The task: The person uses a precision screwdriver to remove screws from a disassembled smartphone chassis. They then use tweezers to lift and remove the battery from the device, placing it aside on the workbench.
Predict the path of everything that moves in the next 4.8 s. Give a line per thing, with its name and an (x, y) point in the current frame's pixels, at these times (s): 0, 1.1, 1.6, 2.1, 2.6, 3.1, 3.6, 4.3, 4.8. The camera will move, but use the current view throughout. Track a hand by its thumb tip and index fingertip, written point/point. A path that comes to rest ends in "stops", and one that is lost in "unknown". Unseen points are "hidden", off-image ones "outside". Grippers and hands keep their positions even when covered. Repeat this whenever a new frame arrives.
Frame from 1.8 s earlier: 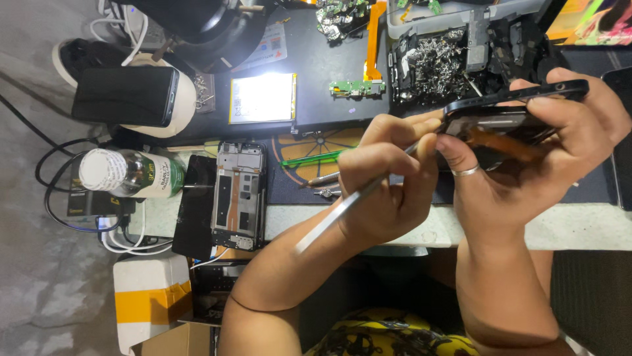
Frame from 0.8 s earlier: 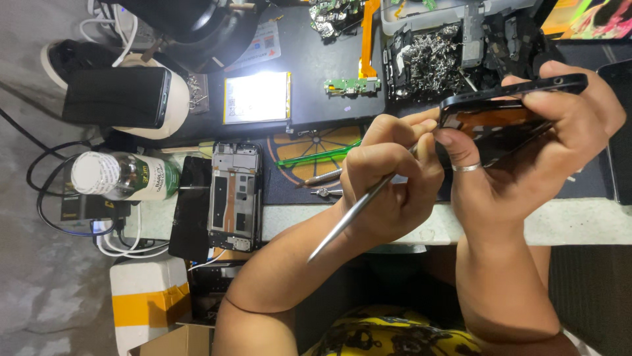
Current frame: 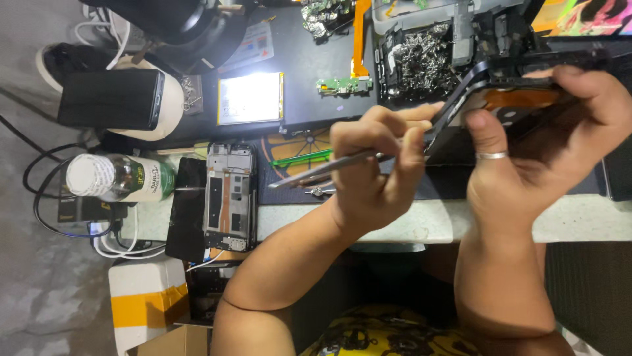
metal tweezers: (341, 165) (306, 134) (303, 143) (359, 198) (418, 198) (408, 186) (381, 102) (360, 76) (366, 76)
opened smartphone with yellow-edged battery: (504, 121) (488, 168) (483, 173) stops
black plastic phone midframe: (504, 89) (487, 158) (480, 165) (500, 172) (472, 171) (448, 163) (455, 97) (432, 73) (404, 66)
small orange flex cable: hidden hidden hidden hidden hidden hidden (424, 196) (460, 117) (489, 56)
left hand: (420, 132)/(389, 132) (384, 113)/(356, 108) (383, 114)/(360, 108) (390, 115)/(411, 105) (427, 166)/(473, 136) (397, 159)/(445, 137) (383, 94)/(395, 57) (370, 81)/(373, 47) (355, 81)/(363, 35)
right hand: (473, 131)/(539, 104) (423, 206)/(404, 177) (469, 205)/(474, 184) (499, 213)/(491, 203) (448, 221)/(442, 199) (439, 216)/(442, 195) (446, 204)/(450, 189) (477, 142)/(482, 133) (501, 67)/(501, 55)

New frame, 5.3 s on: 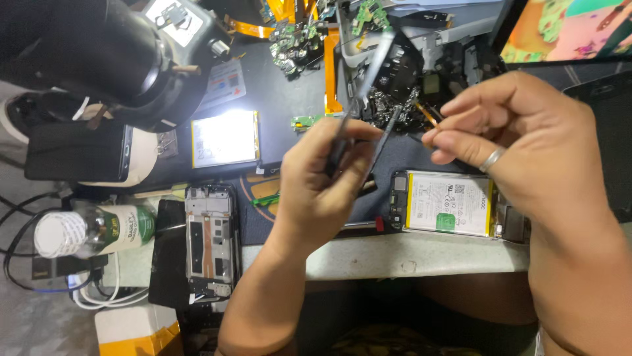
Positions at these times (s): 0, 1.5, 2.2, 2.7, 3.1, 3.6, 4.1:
metal tweezers: (341, 138) (365, 163) (365, 166) (363, 165) (367, 167) (366, 159) (353, 159)
black plastic phone midframe: (367, 109) (395, 125) (392, 121) (388, 121) (386, 119) (382, 117) (375, 116)
small orange flex cable: (428, 115) (402, 153) (404, 173) (413, 156) (404, 159) (398, 165) (400, 146)
left hand: (369, 149)/(372, 135) (398, 174)/(394, 168) (396, 175)/(386, 169) (386, 164)/(380, 160) (388, 166)/(385, 157) (386, 160)/(377, 157) (379, 159)/(378, 151)
right hand: (444, 132)/(450, 108) (411, 179)/(420, 147) (411, 184)/(426, 146) (428, 154)/(438, 123) (425, 164)/(432, 128) (411, 183)/(416, 137) (426, 155)/(428, 122)

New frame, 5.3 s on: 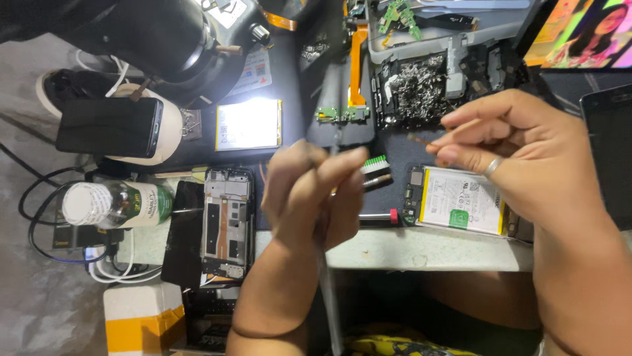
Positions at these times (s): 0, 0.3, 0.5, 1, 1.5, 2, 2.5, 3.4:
metal tweezers: (326, 282) (309, 289) (310, 283) (303, 279) (279, 184) (335, 147) (342, 154) (263, 160)
black plastic phone midframe: (331, 69) (231, 123) (242, 113) (224, 109) (352, 68) (407, 88) (401, 94) outside
small orange flex cable: (420, 140) (371, 144) (320, 148) hidden hidden hidden hidden (344, 135)
left hand: (357, 155)/(355, 151) (313, 186)/(314, 188) (316, 179)/(318, 181) (307, 179)/(312, 177) (335, 128)/(346, 134) (364, 115)/(349, 108) (371, 122)/(343, 115) (300, 109)/(307, 111)
right hand: (448, 149)/(450, 119) (396, 147)/(388, 126) (331, 142)/(326, 130) (323, 123)/(326, 123) (406, 121)/(393, 91) (446, 115)/(439, 102) (431, 123)/(428, 112) outside

